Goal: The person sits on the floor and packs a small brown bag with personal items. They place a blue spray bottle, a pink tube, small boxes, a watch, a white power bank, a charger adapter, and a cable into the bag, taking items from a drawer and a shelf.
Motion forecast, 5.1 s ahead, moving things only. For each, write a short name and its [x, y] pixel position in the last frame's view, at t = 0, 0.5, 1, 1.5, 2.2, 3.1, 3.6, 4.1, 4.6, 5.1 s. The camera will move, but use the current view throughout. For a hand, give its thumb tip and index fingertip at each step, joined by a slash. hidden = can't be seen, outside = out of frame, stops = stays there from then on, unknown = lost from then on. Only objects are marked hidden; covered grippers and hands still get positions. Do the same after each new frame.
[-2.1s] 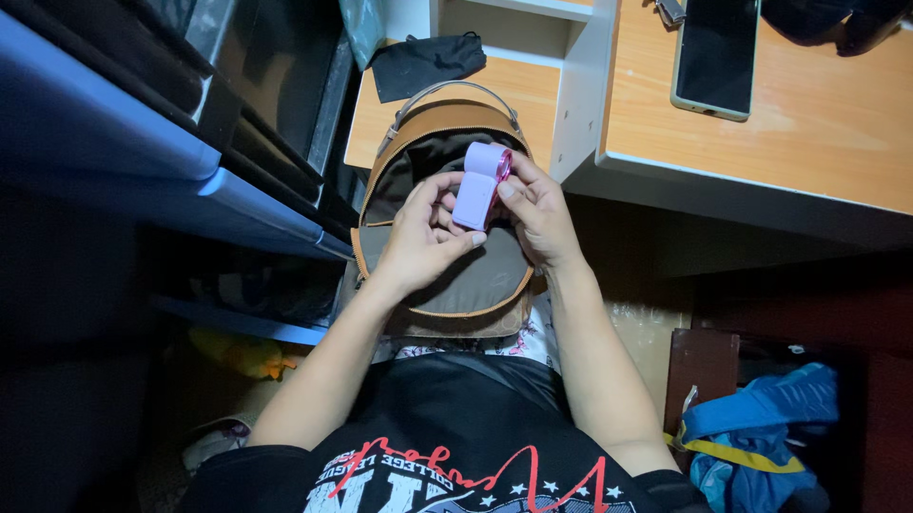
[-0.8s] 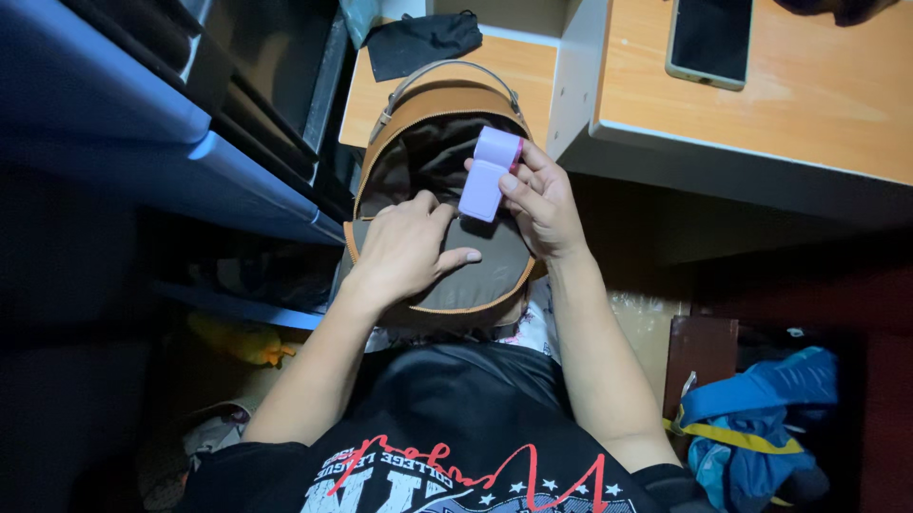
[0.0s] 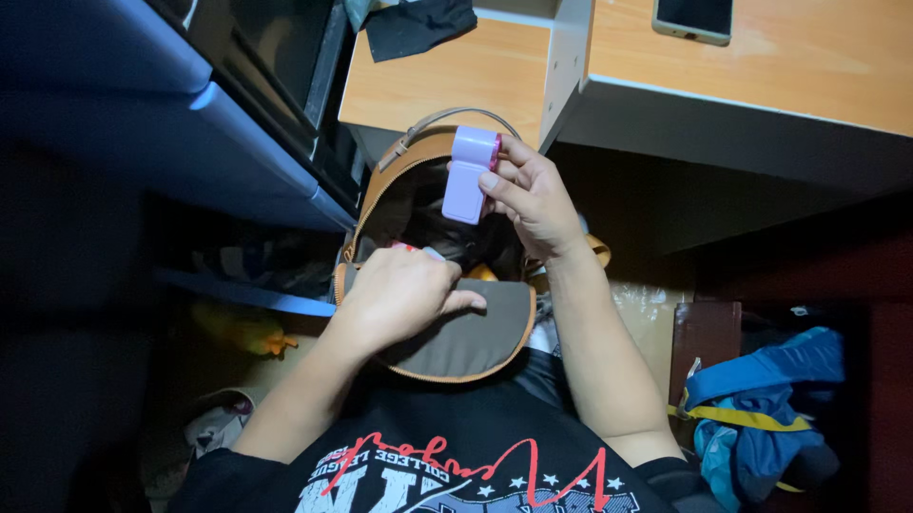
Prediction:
purple handheld mini fan: [469, 174] [480, 174] [539, 170] [457, 190] [456, 180] [454, 225] [457, 231] [486, 237] [472, 173] [471, 170]
small brown leather backpack: [439, 249] [446, 252] [407, 273] [359, 306] [361, 259] [349, 264] [352, 265] [349, 268] [356, 268] [359, 266]
white drawer with wooden handle: hidden hidden [444, 184] [444, 184] [434, 138] [422, 151] [430, 151] [408, 129] stops
left hand: [482, 305]/[437, 291] [481, 330]/[443, 287] [443, 351]/[400, 320] [396, 374]/[345, 362] [391, 319]/[350, 308] [379, 324]/[339, 311] [385, 330]/[341, 319] [383, 331]/[341, 320] [391, 331]/[347, 320] [393, 329]/[350, 320]
right hand: [482, 178]/[474, 137] [489, 183]/[485, 136] [558, 168]/[535, 135] [463, 188]/[452, 183] [457, 192]/[460, 175] [443, 234]/[456, 218] [448, 243]/[457, 228] [488, 237]/[494, 216] [471, 171]/[477, 166] [467, 164]/[475, 158]

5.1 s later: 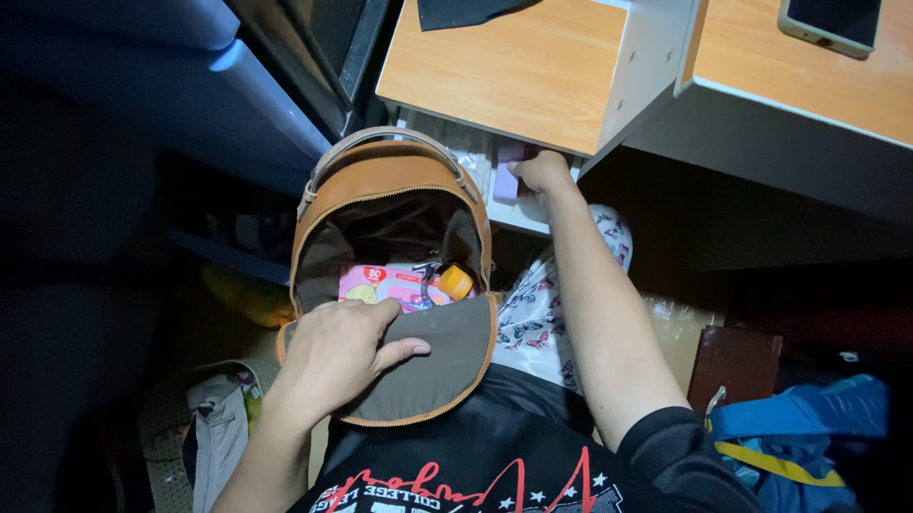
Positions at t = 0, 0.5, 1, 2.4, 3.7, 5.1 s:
purple handheld mini fan: [508, 172] [498, 166] [489, 132] stops
small brown leather backpack: [394, 278] [394, 276] [393, 275] [447, 285] [448, 280] [426, 209]
left hand: [425, 349]/[380, 333] [425, 346]/[382, 330] [420, 346]/[381, 326] [487, 380]/[462, 335] [474, 377]/[446, 333] [220, 185]/[236, 156]
right hand: [505, 166]/[514, 159] [499, 161]/[512, 158] [492, 197]/[499, 187] [529, 219]/[516, 214] [545, 237]/[519, 211] [605, 76]/[593, 33]

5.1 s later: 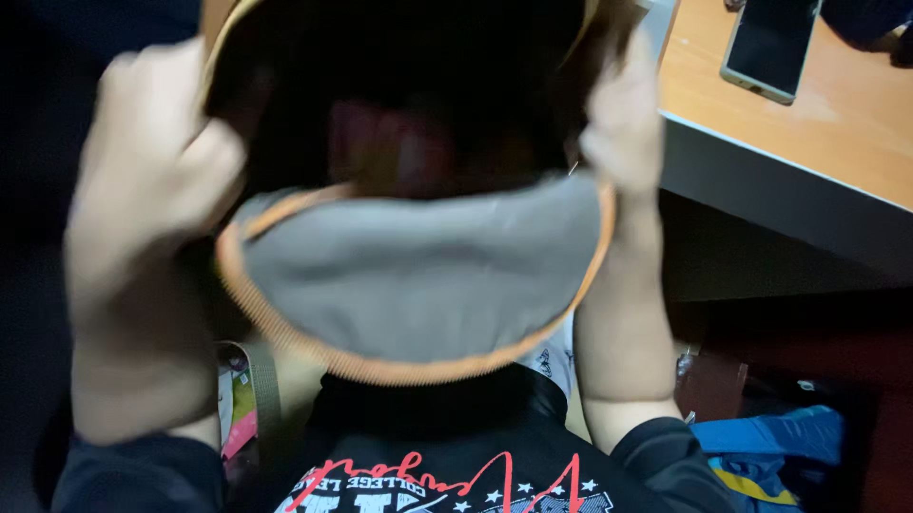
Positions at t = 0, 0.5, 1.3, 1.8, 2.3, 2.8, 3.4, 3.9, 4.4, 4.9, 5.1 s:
small brown leather backpack: [414, 164] outside outside outside outside outside outside outside stops
left hand: [223, 113]/[240, 91] outside outside outside outside [514, 6]/outside outside outside outside [496, 16]/outside [495, 27]/outside
right hand: [582, 60]/[573, 24] outside outside outside outside/[532, 1] [570, 1]/outside outside outside outside [536, 6]/outside [523, 43]/outside

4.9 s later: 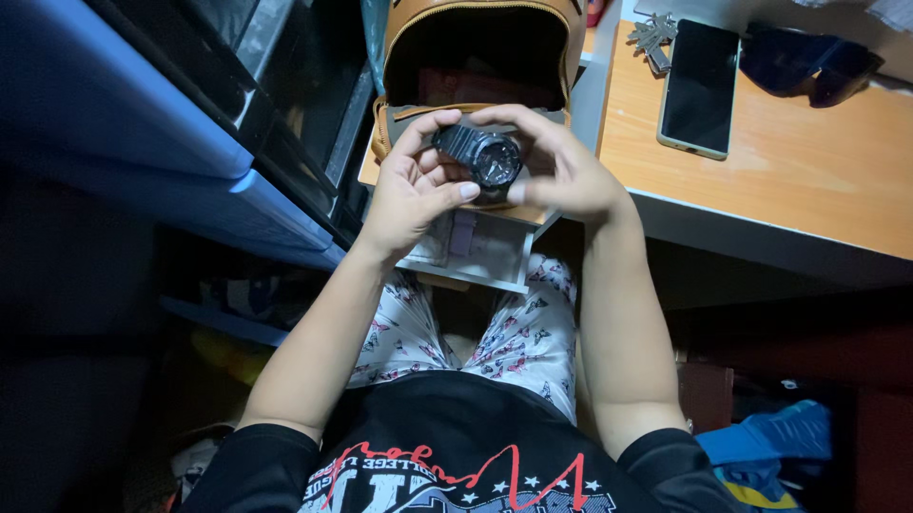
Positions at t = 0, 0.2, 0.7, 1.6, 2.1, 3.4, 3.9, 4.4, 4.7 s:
black wristwatch: [484, 157] [485, 166] [496, 188] [511, 194] [510, 197] outside [897, 160] [906, 152] outside
left hand: [472, 191]/[456, 116] [472, 200]/[456, 129] [481, 222]/[471, 155] [492, 212]/[480, 195] [492, 215]/[480, 208] [882, 182]/outside [873, 130]/[895, 123] [871, 142]/[903, 121] [862, 154]/outside
right hand: [506, 194]/[480, 129] [498, 213]/[490, 136] [511, 223]/[502, 159] [529, 207]/[514, 159] [531, 202]/[511, 169] outside [908, 187]/outside [904, 188]/outside [894, 172]/outside

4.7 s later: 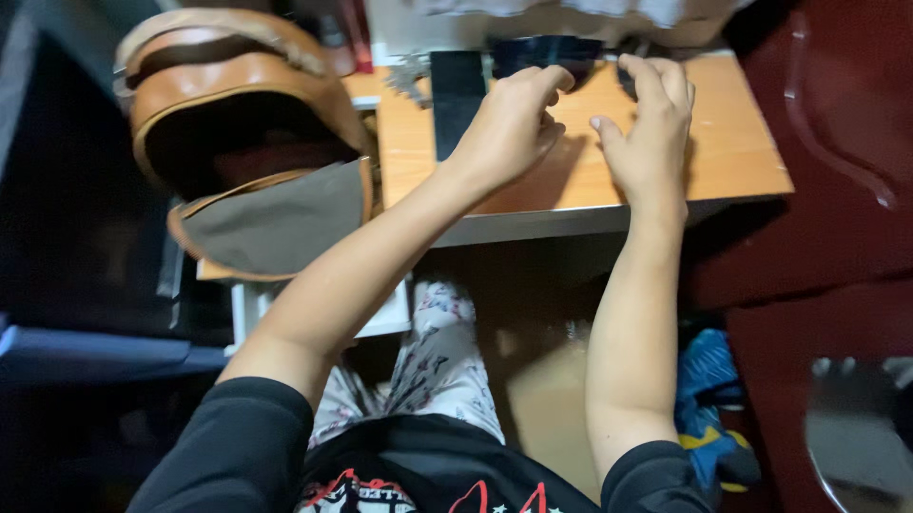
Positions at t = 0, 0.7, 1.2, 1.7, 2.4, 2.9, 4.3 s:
small brown leather backpack: [254, 145] [254, 145] [248, 166] [247, 164] [248, 171] [252, 170] [280, 161]
left hand: [552, 121]/[567, 82] [275, 200]/[257, 169] [268, 247]/[238, 206] [255, 180]/[244, 181] [276, 189]/[270, 192] [278, 191]/[277, 185] [318, 173]/[300, 146]
right hand: [594, 124]/[621, 64] [325, 201]/[303, 163] [290, 222]/[267, 197] [290, 221]/[270, 198] [298, 215]/[282, 208] [295, 191]/[288, 173] [322, 176]/[328, 165]

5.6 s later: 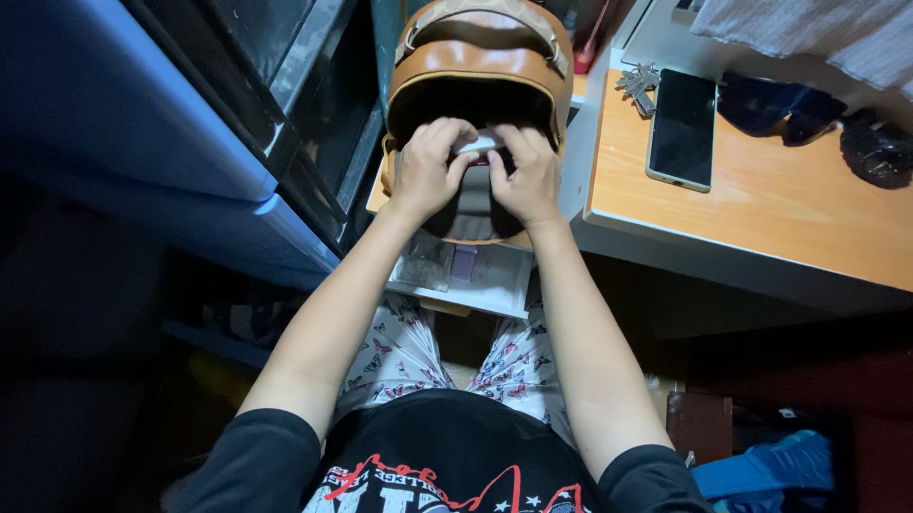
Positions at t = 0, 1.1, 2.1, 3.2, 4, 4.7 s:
white power bank: [479, 143] [484, 160] [481, 174] [504, 165] [492, 172] [489, 180]
left hand: [473, 155]/[469, 136] [465, 169]/[467, 137] [459, 175]/[465, 149] [475, 170]/[445, 116] [471, 195]/[445, 121] [471, 193]/[452, 136]
right hand: [493, 153]/[498, 129] [499, 175]/[504, 152] [503, 222]/[497, 191] [533, 200]/[542, 174] [539, 193]/[552, 165] [531, 201]/[540, 183]

